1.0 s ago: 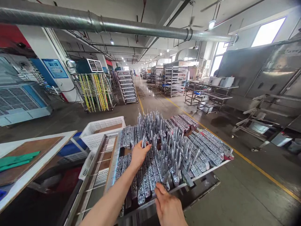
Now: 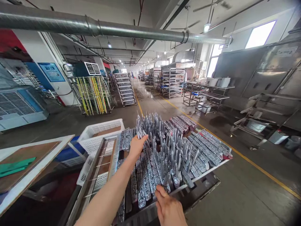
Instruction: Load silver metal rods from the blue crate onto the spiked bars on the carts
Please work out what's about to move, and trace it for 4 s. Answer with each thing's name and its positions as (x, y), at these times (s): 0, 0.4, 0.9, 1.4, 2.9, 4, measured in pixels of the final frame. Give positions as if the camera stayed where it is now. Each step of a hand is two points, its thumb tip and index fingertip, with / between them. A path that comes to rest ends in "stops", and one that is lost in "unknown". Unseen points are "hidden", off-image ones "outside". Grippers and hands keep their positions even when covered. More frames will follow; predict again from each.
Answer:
bunch of silver metal rods: (142, 135) (136, 175) (129, 190) hidden (147, 220) (138, 225)
left hand: (148, 135)/(146, 135) (139, 167)/(139, 167) unknown
right hand: (160, 203)/(155, 194) (167, 212)/(166, 191) outside/(128, 208) (175, 189)/(171, 184) (164, 184)/(163, 187) (152, 188)/(159, 197)

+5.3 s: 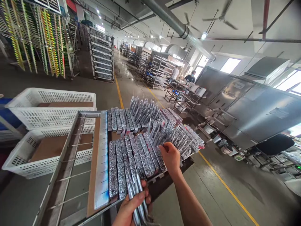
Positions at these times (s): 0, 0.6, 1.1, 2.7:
bunch of silver metal rods: hidden (142, 196) (134, 194) hidden
right hand: (162, 146)/(162, 150) (147, 181)/(148, 187) (158, 142)/(158, 136) (153, 137)/(152, 138)

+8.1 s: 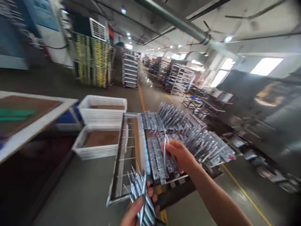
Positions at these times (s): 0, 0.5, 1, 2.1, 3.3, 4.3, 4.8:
bunch of silver metal rods: (142, 198) outside outside hidden hidden hidden hidden
left hand: (141, 196)/(143, 186) outside outside unknown
right hand: (165, 143)/(164, 149) outside unknown

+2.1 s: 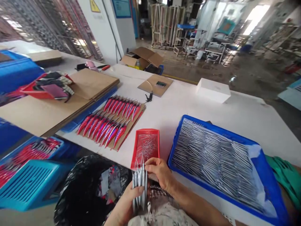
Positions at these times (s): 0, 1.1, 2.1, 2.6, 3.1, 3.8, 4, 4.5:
bunch of silver metal rods: (140, 186) (141, 154) (140, 157) (132, 159) (138, 158) stops
left hand: (144, 188)/(146, 185) (143, 161)/(145, 155) (143, 162)/(145, 157) (135, 160)/(141, 155) (139, 165)/(143, 162) stops

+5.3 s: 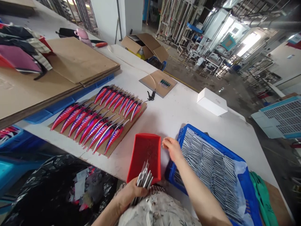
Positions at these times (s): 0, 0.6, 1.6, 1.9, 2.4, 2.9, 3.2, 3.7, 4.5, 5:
bunch of silver metal rods: (143, 181) (143, 178) (144, 176) (144, 178) (142, 177) (144, 177) (143, 176) (145, 175) (144, 177) (143, 179)
right hand: (161, 143)/(161, 143) (151, 155)/(150, 157) (149, 155)/(148, 157) (152, 158)/(153, 161) (155, 148)/(155, 151) (149, 155)/(149, 158) (153, 152)/(153, 155) (147, 158)/(148, 163) (142, 167)/(143, 171) (142, 167)/(142, 171)

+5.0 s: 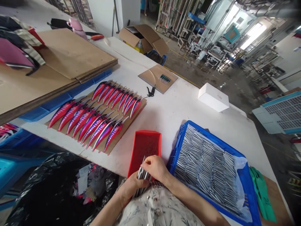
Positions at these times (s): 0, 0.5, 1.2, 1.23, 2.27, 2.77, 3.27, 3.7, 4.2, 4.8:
bunch of silver metal rods: (143, 176) (144, 176) (145, 174) (145, 174) (150, 167) (152, 164) (186, 174) (209, 172) (204, 168) (206, 170)
right hand: (142, 165)/(142, 168) (151, 152)/(151, 155) (148, 157)/(147, 156) (147, 159)/(146, 159) (152, 142)/(150, 143) unknown

